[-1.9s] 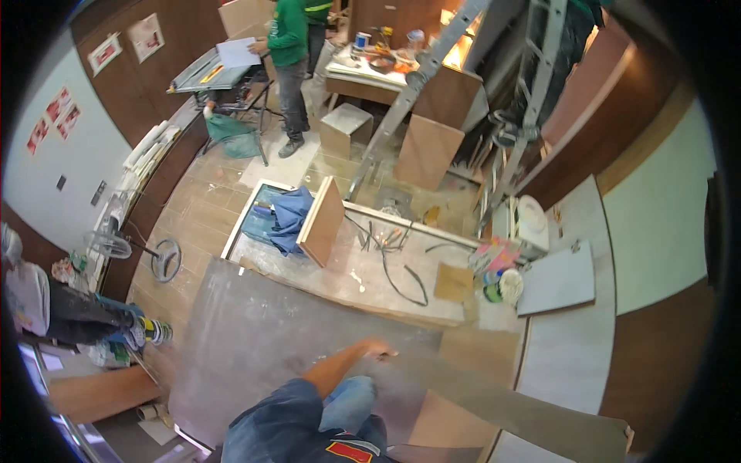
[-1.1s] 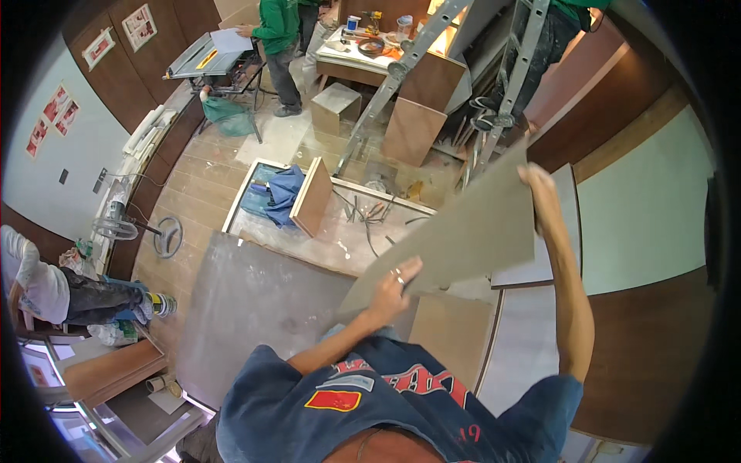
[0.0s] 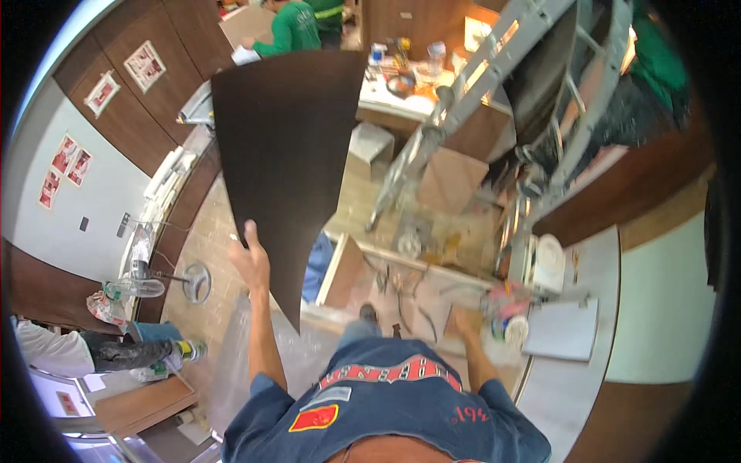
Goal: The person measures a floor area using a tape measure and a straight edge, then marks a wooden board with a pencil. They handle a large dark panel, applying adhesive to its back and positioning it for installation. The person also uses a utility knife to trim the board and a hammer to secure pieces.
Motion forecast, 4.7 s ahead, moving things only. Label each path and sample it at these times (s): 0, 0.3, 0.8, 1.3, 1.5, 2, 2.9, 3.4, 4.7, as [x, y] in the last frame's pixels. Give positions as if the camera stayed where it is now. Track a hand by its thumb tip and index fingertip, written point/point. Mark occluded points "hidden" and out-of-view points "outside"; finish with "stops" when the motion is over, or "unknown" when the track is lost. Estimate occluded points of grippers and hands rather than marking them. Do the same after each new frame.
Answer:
dark laminate sheet: [284, 162] [284, 141] [298, 106] [317, 78] [324, 66] [322, 44] [327, 60] [328, 48] [331, 32]
left hand: [250, 222]/[241, 217] [257, 195]/[257, 197] [276, 146]/[264, 161] [293, 92]/[283, 101] [299, 75]/[291, 79] [317, 55]/[315, 53] [326, 66]/[324, 64] [332, 56]/[329, 53] [340, 13]/[336, 10]
right hand: [452, 313]/[454, 313] [467, 318]/[464, 320] [455, 228]/[453, 233] [432, 203]/[431, 208] [395, 180]/[395, 172] [339, 109]/[336, 97] [337, 102]/[334, 93] [341, 93]/[341, 86] [344, 43]/[348, 39]

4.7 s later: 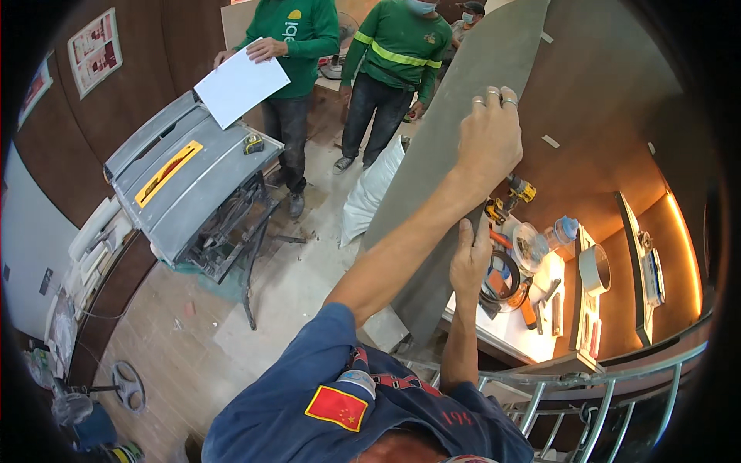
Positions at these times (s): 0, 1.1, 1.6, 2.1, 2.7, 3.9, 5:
dark laminate sheet: [446, 162] [449, 103] [461, 93] [452, 80] [430, 55] [430, 18] outside
left hand: [510, 120]/[505, 99] [508, 51]/[499, 38] [461, 58]/[457, 48] [409, 86]/[407, 86] [402, 80]/[400, 83] [409, 18]/[401, 22] outside
right hand: [467, 223]/[479, 206] [486, 98]/[490, 99] [496, 64]/[501, 69] [472, 42]/[472, 44] [436, 23]/[438, 24] outside outside

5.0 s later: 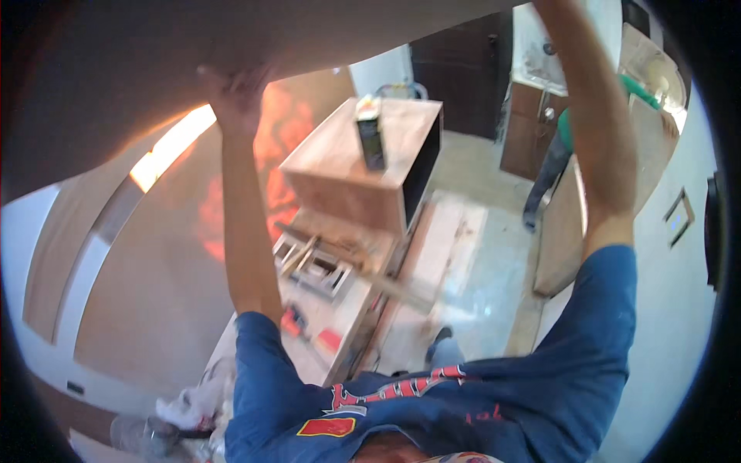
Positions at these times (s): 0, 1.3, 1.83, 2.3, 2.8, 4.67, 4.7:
dark laminate sheet: [232, 41] [356, 87] [367, 91] [371, 118] [379, 121] [366, 169] [366, 168]
yellow and black adhesive can: [370, 137] [364, 132] [380, 149] [420, 178] [421, 181] [413, 205] [410, 208]
left hand: [196, 73]/[233, 63] [384, 154]/[345, 156] [398, 162]/[378, 170] [441, 191]/[428, 207] [441, 192]/[424, 210] [428, 206]/[427, 230] [424, 209]/[423, 233]
right hand: outside [396, 68]/[388, 69] [396, 85]/[392, 85] [415, 120]/[409, 121] [421, 126]/[414, 127] [417, 114]/[417, 114] [419, 115]/[419, 114]

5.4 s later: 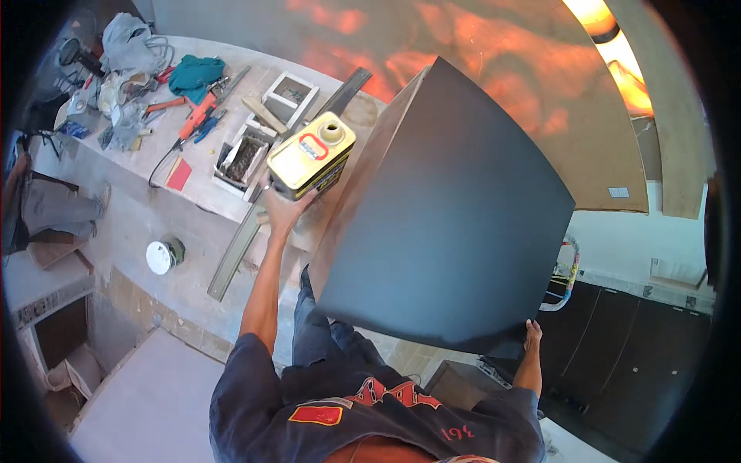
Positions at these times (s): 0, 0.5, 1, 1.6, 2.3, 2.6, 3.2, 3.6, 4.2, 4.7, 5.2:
dark laminate sheet: [449, 214] [435, 218] [436, 222] [461, 234] [446, 219] [452, 220] [450, 219] [452, 221] [465, 210] [449, 215] [442, 195]
yellow and black adhesive can: [311, 157] [328, 149] [341, 104] stops
left hand: [314, 196]/[276, 173] [335, 174]/[308, 151] [338, 147]/[328, 125] [366, 122]/[351, 117] [381, 69]/[373, 59] [379, 76]/[379, 70] [371, 71]/[365, 66] [381, 68]/[374, 65] [296, 144]/[286, 142] [326, 154]/[318, 141] [333, 155]/[326, 145]
right hand: [527, 321]/[531, 320] [528, 315]/[528, 317] [545, 271]/[544, 272] [539, 265]/[538, 271] [552, 204]/[549, 207] [549, 209]/[549, 211] [548, 203]/[545, 208] [551, 205]/[548, 206] [527, 299]/[525, 300] [530, 292]/[531, 294] [531, 288]/[532, 288]

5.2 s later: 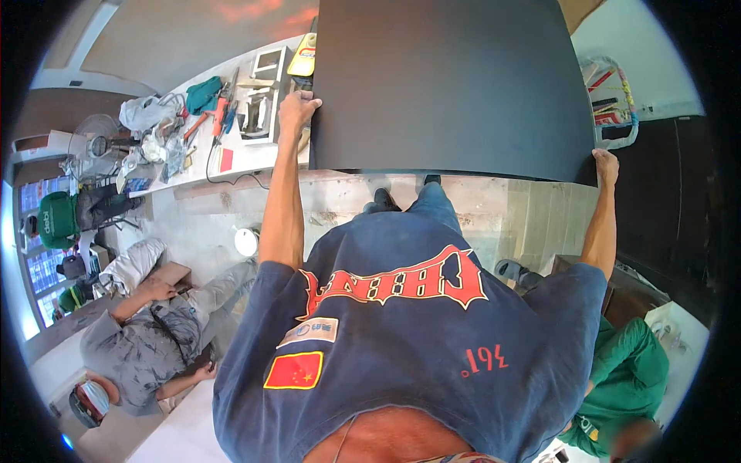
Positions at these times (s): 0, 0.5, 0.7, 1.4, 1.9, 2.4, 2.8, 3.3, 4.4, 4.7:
dark laminate sheet: [446, 81] [455, 74] [461, 78] [467, 69] [445, 69] [436, 61] [434, 101] [427, 68] [456, 87] [475, 75]
left hand: [319, 102]/[311, 97] [318, 105]/[308, 96] [306, 109]/[300, 103] [304, 114]/[298, 115] [304, 119]/[298, 118] [314, 110]/[307, 106] [351, 189]/[339, 202] [368, 174]/[361, 184] [302, 168]/[290, 171] [302, 107]/[293, 108]
right hand: [595, 151]/[597, 150] [592, 139]/[599, 134] [588, 127]/[590, 128] [587, 133]/[589, 134] outside outside outside outside [588, 107]/[587, 109] [576, 100]/[580, 103]

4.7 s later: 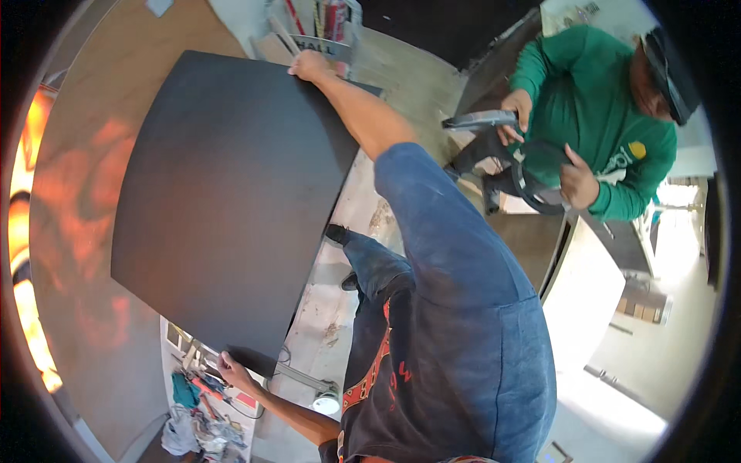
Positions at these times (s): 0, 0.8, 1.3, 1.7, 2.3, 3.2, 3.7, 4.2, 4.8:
dark laminate sheet: [232, 197] [232, 183] [220, 192] [219, 196] [227, 190] [234, 217] [232, 217] [226, 216] [226, 207]
left hand: [223, 354]/[222, 356] [229, 359]/[230, 359] [222, 342]/[222, 342] [221, 338]/[220, 337] [213, 343]/[212, 340] [217, 344]/[216, 342] [219, 344]/[219, 343] [221, 347]/[222, 344] [223, 352]/[223, 349]
right hand: [290, 73]/[295, 68] [280, 78]/[282, 76] [491, 89]/[496, 80] [540, 133]/[538, 122] [523, 134]/[519, 133] [345, 163]/[342, 146] [350, 143]/[350, 131] [353, 104]/[364, 86] [355, 113]/[360, 91]

